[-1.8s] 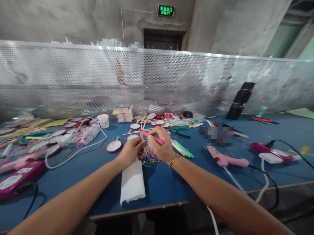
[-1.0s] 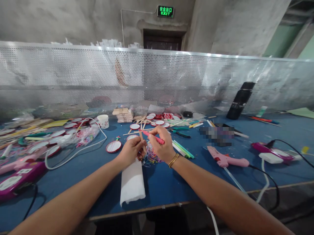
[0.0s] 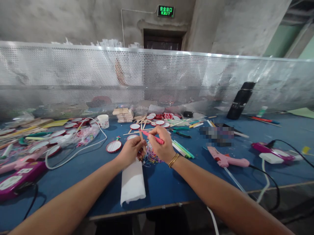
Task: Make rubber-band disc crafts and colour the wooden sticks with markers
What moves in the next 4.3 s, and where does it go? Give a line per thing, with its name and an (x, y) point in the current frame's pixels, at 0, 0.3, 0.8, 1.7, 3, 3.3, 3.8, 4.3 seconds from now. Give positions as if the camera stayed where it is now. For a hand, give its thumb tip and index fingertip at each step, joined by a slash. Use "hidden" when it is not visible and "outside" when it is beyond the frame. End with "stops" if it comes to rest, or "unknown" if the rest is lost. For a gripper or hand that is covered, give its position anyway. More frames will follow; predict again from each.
right hand: (151, 135)/(151, 138) (149, 134)/(147, 130) (150, 133)/(147, 132) (150, 135)/(150, 138) stops

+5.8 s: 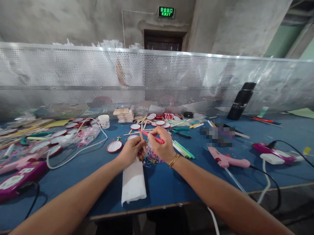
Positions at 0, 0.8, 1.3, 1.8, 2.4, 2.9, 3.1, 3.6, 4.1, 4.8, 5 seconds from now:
pink marker: (154, 138) (154, 138) (154, 138) (154, 139) (154, 138) (154, 138) (154, 137) (154, 137) (156, 136) (156, 131) (158, 125)
right hand: (150, 135)/(151, 138) (150, 134)/(151, 138) (150, 134)/(151, 138) (150, 135)/(151, 139) (150, 135)/(151, 138) (150, 135)/(151, 138) (150, 135)/(150, 138) (151, 134)/(151, 138) (152, 132)/(153, 136) (150, 130)/(148, 129) (152, 125)/(153, 122)

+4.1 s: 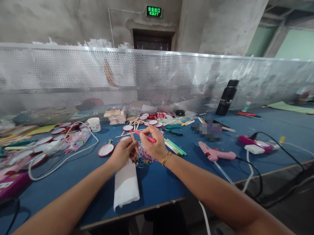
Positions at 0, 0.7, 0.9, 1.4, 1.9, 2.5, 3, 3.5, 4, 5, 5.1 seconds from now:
pink marker: (146, 137) (147, 132) (149, 126) hidden hidden hidden (186, 118) (173, 121) (145, 129) (145, 139) (145, 139)
dark smartphone: (210, 131) (210, 131) (210, 131) (201, 132) (194, 133) (193, 133) (185, 132) (178, 132) stops
left hand: (141, 141)/(137, 147) (140, 141)/(136, 147) (140, 141)/(136, 148) (136, 138)/(136, 144) (136, 137)/(136, 143) (136, 136)/(135, 142) (136, 135)/(134, 142) (136, 136)/(134, 142) (139, 138)/(135, 146) (139, 141)/(136, 148) (140, 142)/(136, 148)
right hand: (143, 134)/(143, 138) (140, 132)/(138, 131) (143, 127)/(143, 123) unknown

